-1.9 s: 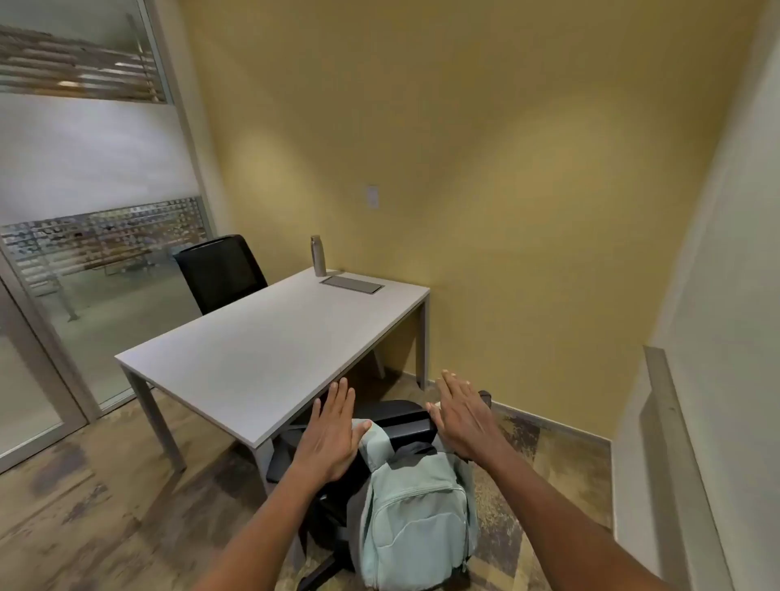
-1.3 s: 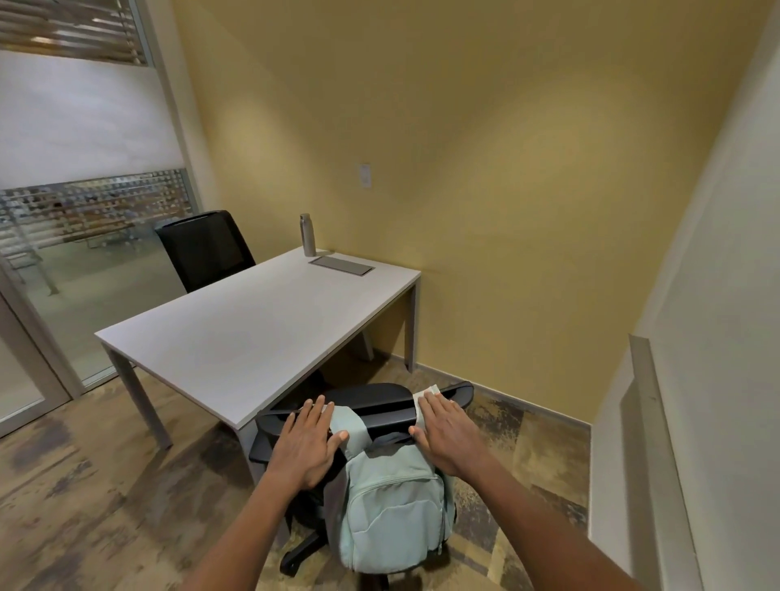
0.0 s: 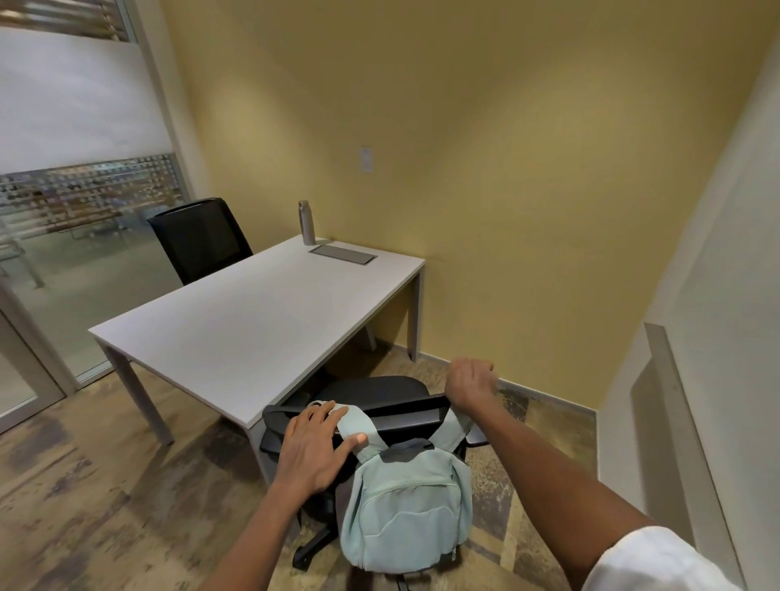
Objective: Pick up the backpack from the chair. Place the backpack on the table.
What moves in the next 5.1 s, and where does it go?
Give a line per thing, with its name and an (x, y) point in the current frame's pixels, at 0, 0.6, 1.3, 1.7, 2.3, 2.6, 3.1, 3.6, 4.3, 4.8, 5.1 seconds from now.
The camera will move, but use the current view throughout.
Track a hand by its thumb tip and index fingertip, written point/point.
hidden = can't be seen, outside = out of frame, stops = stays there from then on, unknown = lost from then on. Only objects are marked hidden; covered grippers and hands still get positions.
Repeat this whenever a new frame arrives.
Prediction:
mint green backpack: (406, 506) (412, 522) (373, 543) (376, 534) (370, 557) (355, 570) (333, 587) outside (596, 478) (594, 376) (582, 327)
left hand: (359, 431)/(344, 406) (367, 429)/(353, 409) (357, 432)/(348, 412) (355, 432)/(347, 412) (371, 423)/(334, 405) (322, 414)/(294, 384) (290, 452)/(284, 484) (390, 499)/(392, 498) (587, 379)/(586, 391) (579, 290)/(569, 304) (560, 261)/(542, 262)
right hand: (459, 378)/(464, 379) (500, 399)/(501, 412) (407, 432)/(431, 465) (381, 510)/(392, 479) (386, 465)/(377, 481) (369, 468)/(357, 479) (366, 489)/(361, 498) (447, 492)/(444, 498) (644, 434)/(635, 396) (637, 320)/(643, 314) (618, 272)/(633, 271)

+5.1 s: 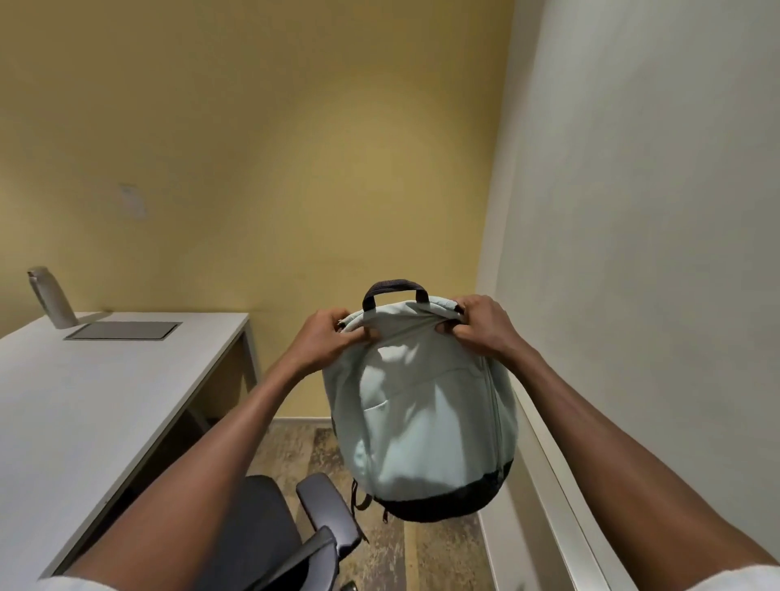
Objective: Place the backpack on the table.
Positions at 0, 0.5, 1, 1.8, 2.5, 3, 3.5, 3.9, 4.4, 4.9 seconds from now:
mint green backpack: (422, 412) (394, 354) (361, 297) (298, 294) (272, 271) (246, 274) (211, 271) (203, 276) stops
left hand: (378, 333)/(360, 333) (325, 300)/(330, 297) (300, 225)/(303, 237) (247, 233)/(252, 235) (227, 220)/(227, 220) (203, 226)/(204, 226) (170, 223)/(173, 226) (166, 229)/(169, 232) (176, 235)/(168, 237) (186, 246)/(172, 239)
right hand: (443, 329)/(457, 326) (410, 278)/(418, 274) (377, 227)/(381, 227) (312, 236)/(313, 233) (282, 222)/(292, 218) (255, 231)/(267, 224) (221, 232)/(231, 226) (213, 240)/(223, 236) (219, 231)/(215, 222) (220, 231)/(213, 230)

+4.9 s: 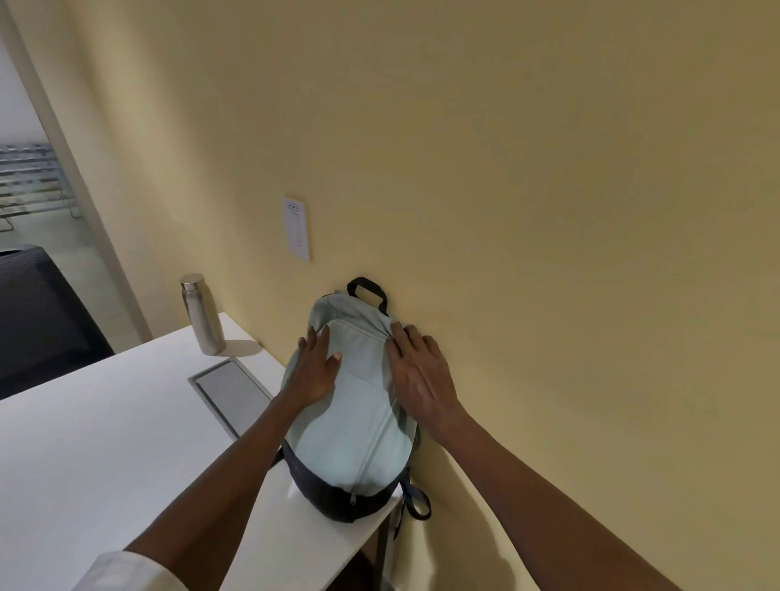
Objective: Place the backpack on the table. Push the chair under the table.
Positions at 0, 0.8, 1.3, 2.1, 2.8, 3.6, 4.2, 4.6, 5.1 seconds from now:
left hand: (337, 352)/(324, 325) (406, 441)/(377, 398) (479, 547)/(437, 476) outside unknown
right hand: (406, 360)/(398, 343) (502, 443)/(508, 395) (608, 543)/(610, 476) outside unknown

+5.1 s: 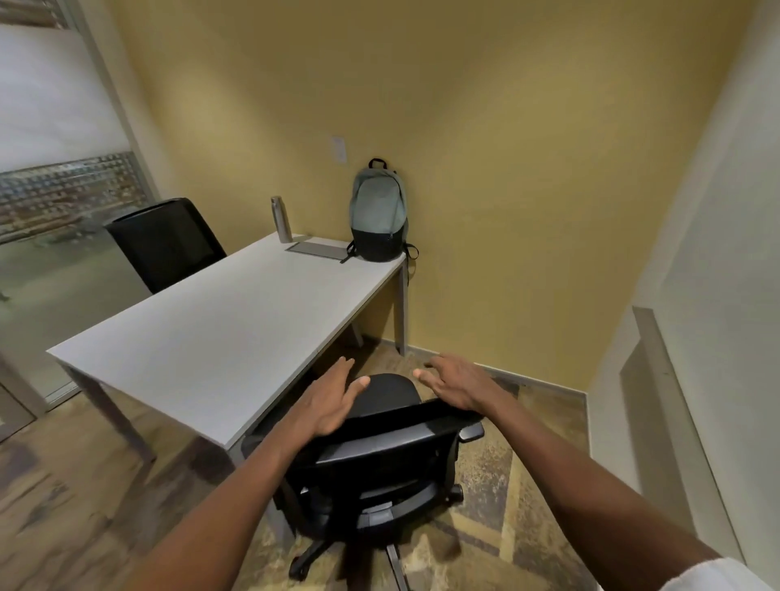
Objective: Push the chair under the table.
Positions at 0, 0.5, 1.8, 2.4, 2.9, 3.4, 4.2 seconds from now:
black office chair: (372, 463) (359, 479) (394, 349) (402, 316) (407, 301) (398, 292) (380, 287)
left hand: (367, 377)/(349, 359) (333, 467)/(325, 416) (398, 330)/(372, 318) (417, 292)/(385, 290) (419, 278)/(386, 281) (407, 269)/(376, 277) (384, 263)/(356, 271)
right hand: (415, 370)/(430, 375) (398, 442)/(417, 395) (427, 315)/(427, 297) (438, 281)/(453, 263) (434, 267)/(442, 250) (419, 257)/(426, 242) (395, 252)/(401, 238)

